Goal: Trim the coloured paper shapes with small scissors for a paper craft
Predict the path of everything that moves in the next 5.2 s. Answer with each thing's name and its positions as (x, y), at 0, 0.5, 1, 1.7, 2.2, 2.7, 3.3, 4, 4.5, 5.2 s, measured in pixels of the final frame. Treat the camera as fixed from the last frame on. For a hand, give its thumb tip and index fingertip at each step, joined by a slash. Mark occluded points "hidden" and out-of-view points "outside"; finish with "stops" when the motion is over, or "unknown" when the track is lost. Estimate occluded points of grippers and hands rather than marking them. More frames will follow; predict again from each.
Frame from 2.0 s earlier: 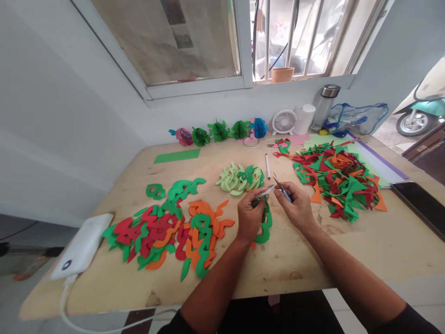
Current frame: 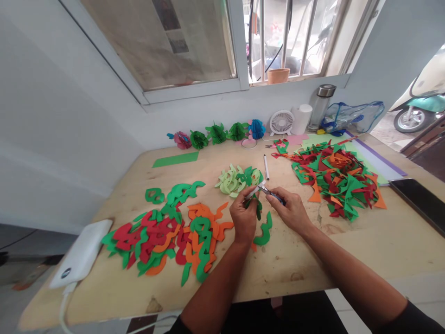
small blue-handled scissors: (270, 193) (272, 193) (276, 190) (281, 190) (278, 193) (280, 199) (281, 193) (282, 191) (276, 192) (274, 192)
thin white tape roll: (254, 191) (254, 191) (256, 191) (263, 192) (265, 195) (265, 195) (266, 193) (265, 191) (260, 190) (260, 191)
left hand: (259, 194)/(256, 189) (260, 193)/(257, 188) (260, 195)/(257, 190) (264, 201)/(263, 192) (270, 201)/(267, 192) (268, 203)/(269, 192) (268, 201)/(270, 193) (265, 202)/(266, 192) (261, 192)/(259, 186) (261, 192)/(260, 188)
right hand: (269, 198)/(267, 199) (269, 197)/(268, 200) (270, 195)/(272, 194) (273, 194)/(273, 193) (275, 198)/(274, 198) (279, 200)/(276, 198) (281, 199)/(278, 195) (279, 194)/(277, 184) (271, 195)/(270, 194) (270, 196)/(269, 195)

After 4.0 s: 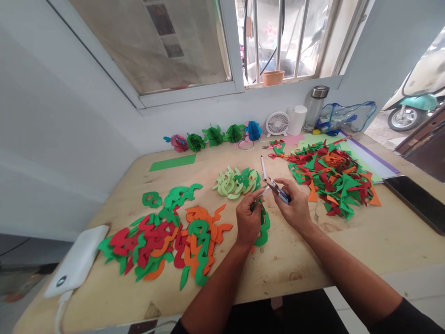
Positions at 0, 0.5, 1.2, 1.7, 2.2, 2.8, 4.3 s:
left hand: (262, 203)/(263, 192) (258, 192)/(256, 187) (258, 193)/(256, 188) (258, 193)/(257, 188) (259, 193)/(257, 188) (260, 193)/(257, 187) (262, 195)/(260, 188)
right hand: (276, 194)/(274, 184) (268, 196)/(267, 195) (267, 197)/(266, 195) (267, 196)/(266, 195) (268, 195)/(268, 196) (267, 196)/(268, 194) (266, 197)/(265, 195)

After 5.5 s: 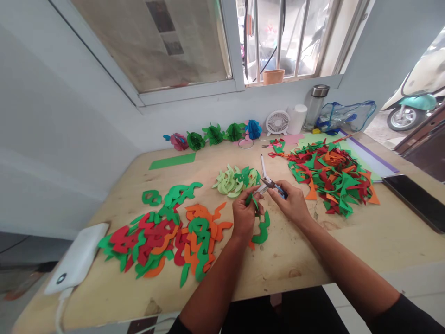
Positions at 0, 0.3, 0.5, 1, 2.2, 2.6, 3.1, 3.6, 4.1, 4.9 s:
small blue-handled scissors: (275, 186) (276, 187) (277, 187) (276, 189) (285, 183) (286, 180) (293, 174) (290, 177) (284, 183) (275, 195)
thin white tape roll: (261, 189) (263, 189) (264, 188) (263, 194) (268, 191) (270, 192) (274, 183) stops
left hand: (262, 193)/(260, 187) (263, 194)/(261, 188) (264, 195)/(263, 187) (267, 199)/(267, 190) (267, 198)/(267, 192) (268, 199)/(269, 192) (262, 194)/(262, 188) stops
right hand: (270, 192)/(270, 189) (270, 192)/(270, 189) (271, 191)/(270, 189) (271, 192)/(271, 196) (281, 182)/(277, 183) (279, 181)/(275, 188) (286, 175)/(283, 182) (285, 178)/(281, 184) (280, 187)/(280, 192) (280, 201)/(276, 200)

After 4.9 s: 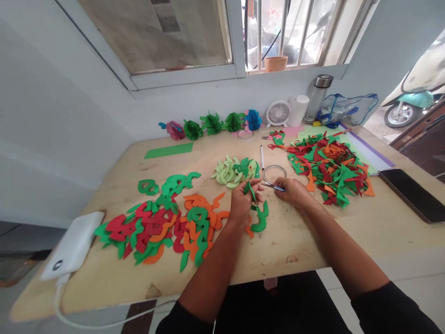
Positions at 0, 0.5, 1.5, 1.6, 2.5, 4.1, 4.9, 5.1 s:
small blue-handled scissors: (274, 186) (274, 187) (278, 177) (276, 178) (278, 176) (279, 175) (268, 187) (270, 187)
right hand: (278, 192)/(275, 191) (278, 193)/(277, 192) (272, 186)/(273, 187) (270, 189)/(272, 189) (269, 185)/(272, 186) (270, 181)/(273, 184) (261, 193)/(262, 196) (261, 189)/(264, 195)

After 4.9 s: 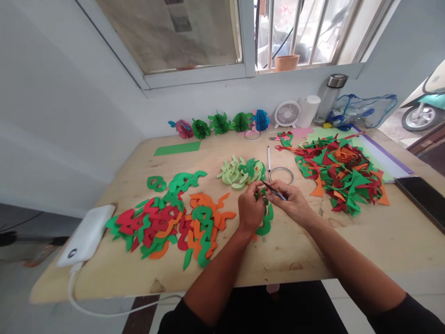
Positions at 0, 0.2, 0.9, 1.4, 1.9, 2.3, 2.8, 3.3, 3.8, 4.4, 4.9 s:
small blue-handled scissors: (275, 191) (277, 190) (278, 189) (279, 187) (280, 186) (280, 185) (281, 183) (284, 180) (283, 181) (279, 182) (279, 183)
green curved paper cutout: (261, 193) (262, 192) (264, 192) (265, 192) (267, 190) (268, 189) (267, 188) stops
left hand: (264, 194)/(266, 185) (263, 195)/(267, 186) (268, 195)/(270, 185) (269, 195)/(265, 181) (270, 195)/(267, 181) (272, 192)/(270, 183) (273, 192)/(269, 182) (274, 191)/(269, 182) (274, 192)/(271, 190) (269, 189)/(269, 190) (269, 191)/(270, 190)
right hand: (267, 197)/(268, 199) (267, 193)/(270, 198) (270, 193)/(273, 197) (272, 191)/(275, 197) (274, 191)/(275, 196) (273, 189)/(276, 196) (273, 189)/(275, 195) (275, 187)/(275, 190) (275, 186)/(277, 190) (272, 188)/(277, 193) (272, 187)/(278, 194)

